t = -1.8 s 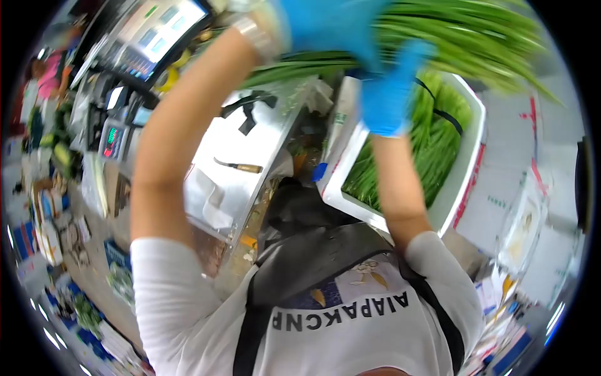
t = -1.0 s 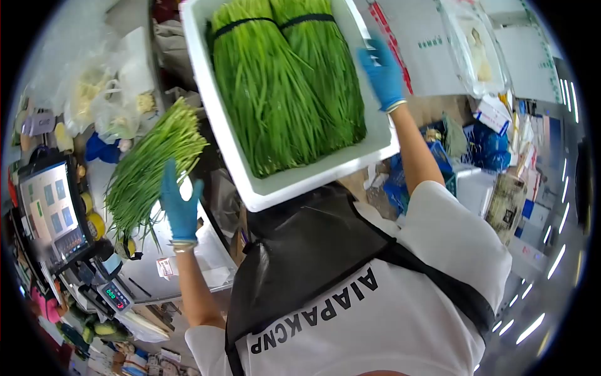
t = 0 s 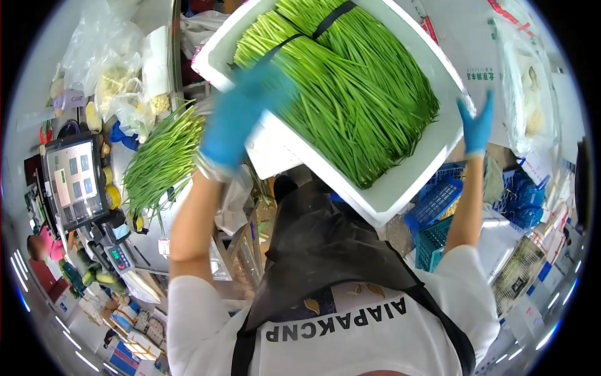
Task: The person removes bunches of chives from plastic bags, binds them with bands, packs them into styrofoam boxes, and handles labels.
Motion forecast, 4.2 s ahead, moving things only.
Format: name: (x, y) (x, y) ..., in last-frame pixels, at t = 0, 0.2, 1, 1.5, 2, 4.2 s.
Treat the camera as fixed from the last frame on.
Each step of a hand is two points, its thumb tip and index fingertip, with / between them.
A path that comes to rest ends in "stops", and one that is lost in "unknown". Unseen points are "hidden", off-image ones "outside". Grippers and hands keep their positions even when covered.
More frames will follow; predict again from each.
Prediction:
white styrofoam box of chives: (338, 103) (336, 100) (335, 118) (347, 109) stops
black-banded bundle of chives: (324, 103) (315, 101) (345, 131) (343, 125) (356, 129) hidden
black-banded bundle of chives: (376, 61) (372, 59) (312, 71) (310, 58) stops
left hand: (292, 96)/(284, 72) (225, 36)/(209, 23) (269, 223)/(273, 205) (351, 145)/(331, 111) (368, 112)/(352, 100) (272, 116)/(235, 100)
right hand: (460, 103)/(483, 93) (427, 171)/(428, 166) (448, 89)/(451, 77) (383, 148)/(389, 123) (369, 193)/(351, 179) (422, 284)/(412, 283)

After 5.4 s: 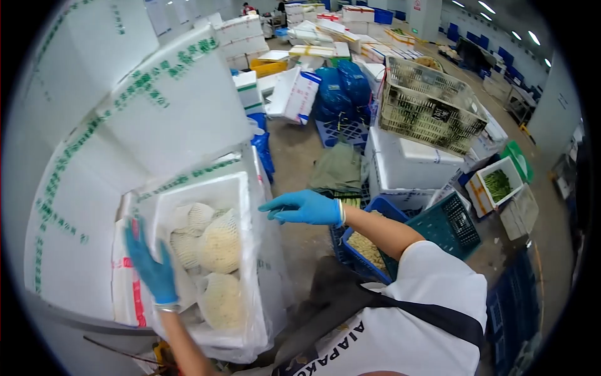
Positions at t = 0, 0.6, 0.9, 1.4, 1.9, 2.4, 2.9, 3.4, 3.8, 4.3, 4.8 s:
empty styrofoam box with blue tape: (293, 95) (293, 95) (293, 95) (293, 95) (293, 95) (293, 95) (293, 95) (292, 85) (291, 86) (295, 67) (319, 38)
left hand: (157, 242)/(139, 222) (111, 69)/(108, 60) (120, 69)/(116, 62) (140, 58)/(131, 51) (314, 90)/(314, 89) (291, 108)/(288, 112) (263, 118)/(264, 122) (258, 110)/(260, 113) (263, 90)/(265, 94) (265, 83)/(267, 86) (262, 85)/(264, 87)
right hand: (278, 219)/(264, 208) (386, 70)/(390, 62) (398, 76)/(401, 75) (400, 75)/(398, 74) (401, 76)/(400, 75) (412, 87)/(414, 90) (351, 53)/(355, 51) (292, 65)/(301, 61) (302, 68)/(303, 66) (320, 43)/(324, 43) (330, 48)/(332, 51)

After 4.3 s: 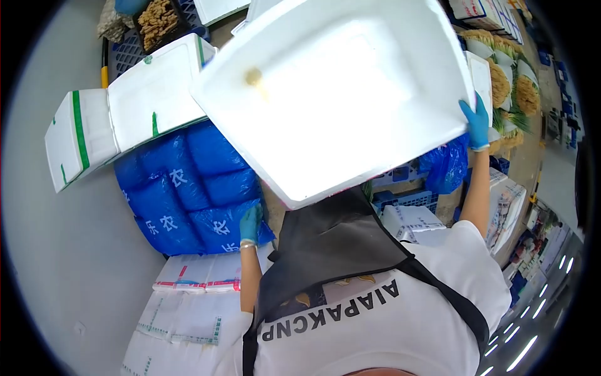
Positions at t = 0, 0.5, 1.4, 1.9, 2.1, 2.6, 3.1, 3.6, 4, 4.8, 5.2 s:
empty styrofoam box with blue tape: (333, 94) (451, 11) (492, 210) hidden hidden hidden hidden hidden hidden hidden hidden
left hand: (254, 208)/(259, 205) (249, 224)/(255, 223) (308, 285)/(310, 280) (314, 299)/(314, 295) (316, 315)/(315, 310) (311, 361)/(308, 357) (300, 375)/(297, 371) outside outside outside outside
right hand: (462, 102)/(468, 91) (465, 101)/(458, 92) (262, 298)/(260, 291) (288, 323)/(293, 315) (295, 336)/(293, 334) (292, 355)/(292, 351) (309, 366)/(309, 362) (305, 367)/(301, 365) outside outside outside

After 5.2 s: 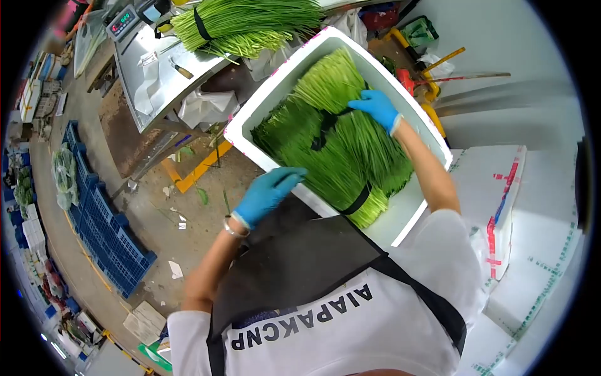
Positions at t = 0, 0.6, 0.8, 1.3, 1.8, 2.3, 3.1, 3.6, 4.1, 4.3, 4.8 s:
white styrofoam box of chives: (338, 146) (338, 146) (338, 146) (338, 146) (338, 146) (342, 147) (325, 144) (342, 150) (343, 162) (336, 175) (351, 219)
black-banded bundle of chives: (347, 127) (384, 83) (333, 1) outside outside outside hidden hidden hidden hidden hidden
left hand: (296, 178)/(302, 171) (383, 104)/(374, 72) outside outside outside (267, 105)/(265, 86) (288, 25)/(309, 10) (388, 136)/(420, 104) (408, 236)/(445, 218) (439, 273)/(472, 248) (385, 344)/(394, 332)
right hand: (354, 103)/(365, 106) (404, 41)/(404, 36) outside outside outside (395, 221)/(420, 224) (356, 241)/(362, 238) (325, 234)/(326, 231) (425, 164)/(429, 173) (424, 181)/(421, 179) (420, 221)/(417, 211)

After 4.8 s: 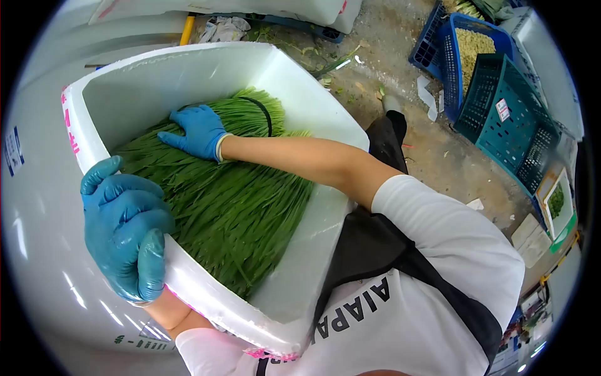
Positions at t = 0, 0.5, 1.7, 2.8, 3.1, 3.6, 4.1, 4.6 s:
white styrofoam box of chives: (221, 197) (222, 160) (267, 148) (292, 136) (292, 138) (292, 142) (277, 153) (225, 226)
left hand: (178, 233)/(161, 224) (250, 86)/(215, 109) (391, 73)/(366, 69) (409, 71)/(389, 72) (406, 76)/(387, 77) (413, 88)/(391, 92) (402, 111)/(371, 116) (181, 294)/(175, 287)
right hand: (163, 138)/(174, 120) (176, 107)/(187, 97) (235, 73)/(232, 78) (263, 66)/(256, 69) (264, 66)/(258, 70) (271, 65)/(263, 71) (257, 71)/(250, 73) (173, 171)/(177, 163)

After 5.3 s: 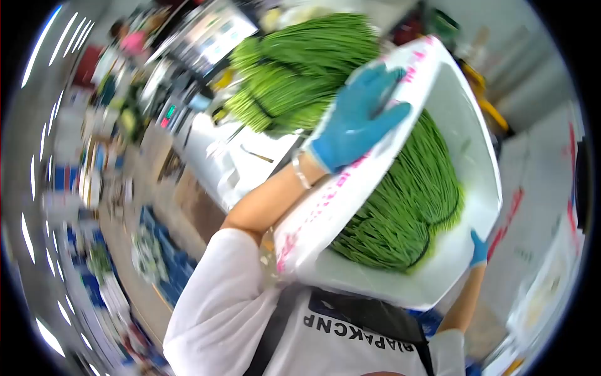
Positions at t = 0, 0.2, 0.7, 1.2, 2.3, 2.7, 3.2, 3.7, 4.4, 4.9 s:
white styrofoam box of chives: (394, 183) (381, 188) (365, 215) (311, 269) (212, 280) (199, 230) (204, 216) (192, 217) stops
black-banded bundle of chives: (310, 49) (310, 49) (310, 49) (310, 49) (310, 49) (310, 49) (310, 49) (310, 49) (310, 44) (330, 43)
left hand: (415, 120)/(407, 85) (385, 143)/(349, 95) (288, 239)/(265, 199) (228, 311)/(210, 296) (216, 344)/(214, 346) (208, 288)/(209, 294) (197, 266)/(201, 272) (196, 269)/(204, 271) (177, 252)/(187, 254) (199, 227)/(207, 226)
right hand: (474, 234)/(474, 229) (469, 229)/(469, 223) (468, 229)/(468, 219) (402, 274)/(411, 257) (166, 248)/(166, 238) (147, 206)/(146, 200) (158, 191)/(156, 187) (142, 211)/(153, 207) (244, 84)/(254, 59) (275, 53)/(277, 32)

